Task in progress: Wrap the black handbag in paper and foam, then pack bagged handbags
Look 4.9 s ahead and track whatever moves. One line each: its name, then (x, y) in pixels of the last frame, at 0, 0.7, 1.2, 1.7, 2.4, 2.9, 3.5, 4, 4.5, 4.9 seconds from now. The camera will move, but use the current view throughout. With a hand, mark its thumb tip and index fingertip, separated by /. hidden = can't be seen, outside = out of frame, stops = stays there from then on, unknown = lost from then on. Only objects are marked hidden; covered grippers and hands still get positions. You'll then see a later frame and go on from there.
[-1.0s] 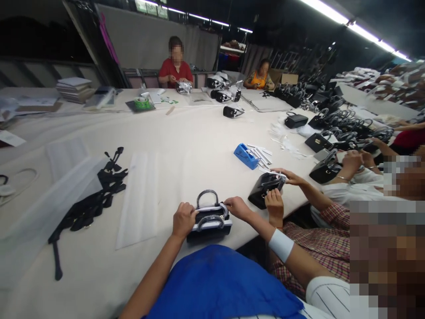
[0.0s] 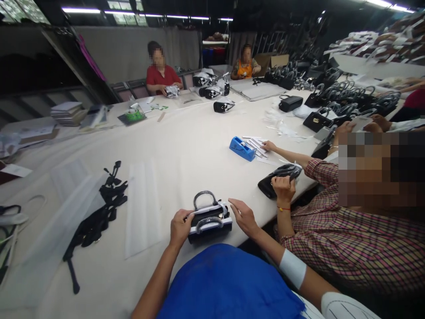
left hand: (193, 214)/(195, 212) (195, 228)/(200, 225) (197, 235)/(202, 237) (197, 238)/(201, 238) (199, 233)/(201, 237) (199, 233)/(206, 234) (196, 234)/(202, 233) (195, 235)/(200, 234) (198, 210)/(198, 211) (201, 209)/(202, 207)
right hand: (233, 206)/(228, 200) (228, 224)/(221, 223) (227, 229)/(225, 230) (228, 232)/(229, 230) (232, 225)/(228, 226) (229, 225)/(223, 230) (233, 225)/(226, 226) (228, 225)/(223, 231) (223, 212)/(219, 213) (213, 206)/(213, 205)

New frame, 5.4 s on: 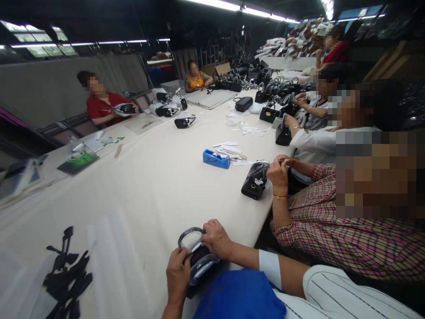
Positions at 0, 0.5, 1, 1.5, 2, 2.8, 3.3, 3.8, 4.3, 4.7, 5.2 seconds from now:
black handbag: (202, 266) (204, 267) (201, 273) (196, 281) (194, 281) (194, 277) (196, 276) (201, 274) (200, 271) (199, 271) (196, 272)
white foam sheet: (120, 269) (120, 269) (120, 269) (120, 269) (120, 269) (120, 269) (89, 304) (132, 282) (151, 269) (148, 294) (152, 288)
left hand: (189, 256)/(192, 256) (192, 264)/(192, 258) (189, 260)/(191, 263) (140, 312)/(143, 300) outside outside outside (143, 292)/(141, 284) (150, 279)/(150, 272) (158, 314)/(158, 314) (154, 317)/(155, 308)
right hand: (201, 246)/(203, 244) (202, 253)/(205, 247) (199, 250)/(202, 250) (194, 256)/(200, 250) (193, 255)/(200, 250) (196, 250)/(200, 250) (197, 250)/(199, 249) (196, 250)/(196, 248) (197, 250)/(195, 248) (201, 243)/(197, 224) (185, 245)/(184, 241)

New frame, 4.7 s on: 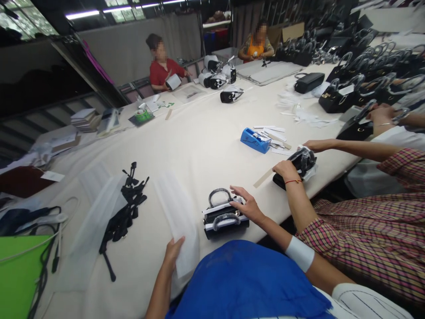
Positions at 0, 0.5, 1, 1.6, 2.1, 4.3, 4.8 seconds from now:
black handbag: (225, 221) (223, 220) (223, 191) (210, 199) (200, 202) (211, 195) (210, 199)
white foam sheet: (179, 222) (183, 218) (206, 208) (215, 210) (206, 190) (213, 216) (215, 217)
left hand: (185, 236)/(184, 236) (185, 235)/(184, 231) (206, 220)/(206, 216) (209, 221)/(205, 212) (208, 214)/(203, 210) (207, 245)/(207, 236) (215, 233)/(213, 222)
right hand: (231, 202)/(231, 187) (218, 197)/(216, 195) (230, 168)/(229, 165) (212, 178)/(211, 176) (201, 186)/(200, 184) (211, 184)/(206, 180) (214, 195)/(208, 191)

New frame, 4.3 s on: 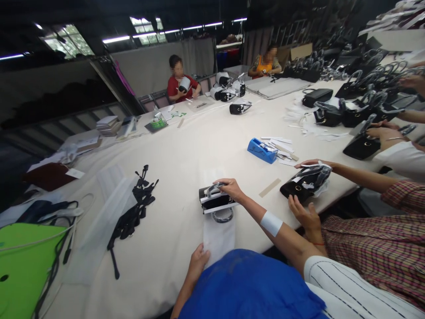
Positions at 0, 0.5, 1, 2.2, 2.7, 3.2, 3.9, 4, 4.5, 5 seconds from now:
black handbag: (217, 198) (216, 203) (217, 206) hidden hidden (219, 211) (220, 215) stops
white foam sheet: (218, 222) (220, 222) (219, 227) hidden hidden (213, 184) (213, 185) (212, 185) (212, 186) (208, 188)
left hand: (211, 250)/(211, 241) (220, 238)/(218, 227) (217, 240)/(215, 224) unknown
right hand: (218, 188)/(213, 184) (220, 199)/(215, 195) (217, 220)/(215, 218) unknown

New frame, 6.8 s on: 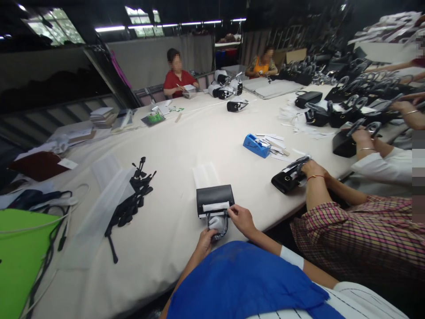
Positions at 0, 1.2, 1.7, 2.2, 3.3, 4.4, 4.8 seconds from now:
black handbag: (215, 202) (213, 199) (212, 194) (211, 196) (212, 180) (223, 180) (222, 183)
white foam sheet: (207, 177) (208, 175) (209, 198) (210, 225) (208, 214) (209, 218) (208, 221)
left hand: (219, 231)/(217, 228) (212, 238)/(212, 232) unknown
right hand: (229, 209)/(228, 212) (213, 227)/(212, 228) (213, 217)/(210, 218) (209, 221)/(209, 223) (213, 177)/(210, 173) (221, 183)/(219, 184) (218, 193)/(217, 194)

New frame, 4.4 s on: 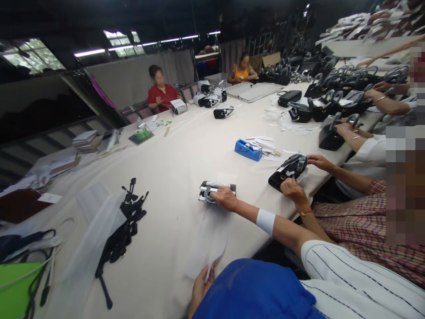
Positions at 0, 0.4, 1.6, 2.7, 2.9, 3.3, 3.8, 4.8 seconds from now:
black handbag: (217, 193) (217, 197) (217, 202) (216, 208) (216, 207) (216, 210) (217, 211) (216, 215)
white foam sheet: (209, 236) (208, 240) (215, 226) (223, 187) (223, 186) (222, 187) (224, 186) (224, 191)
left hand: (208, 265)/(209, 262) (205, 262)/(206, 261) (212, 222)/(211, 220) (209, 229)/(209, 229) (209, 229)/(208, 230) (211, 234)/(206, 233) (209, 235)/(200, 232) (208, 240)/(198, 225)
right hand: (216, 197)/(214, 198) (214, 209)/(213, 210) (207, 228)/(211, 222) (215, 229)/(215, 231) (216, 232)/(215, 232) (215, 233)/(214, 234) (215, 222)/(211, 224) (216, 220)/(219, 227)

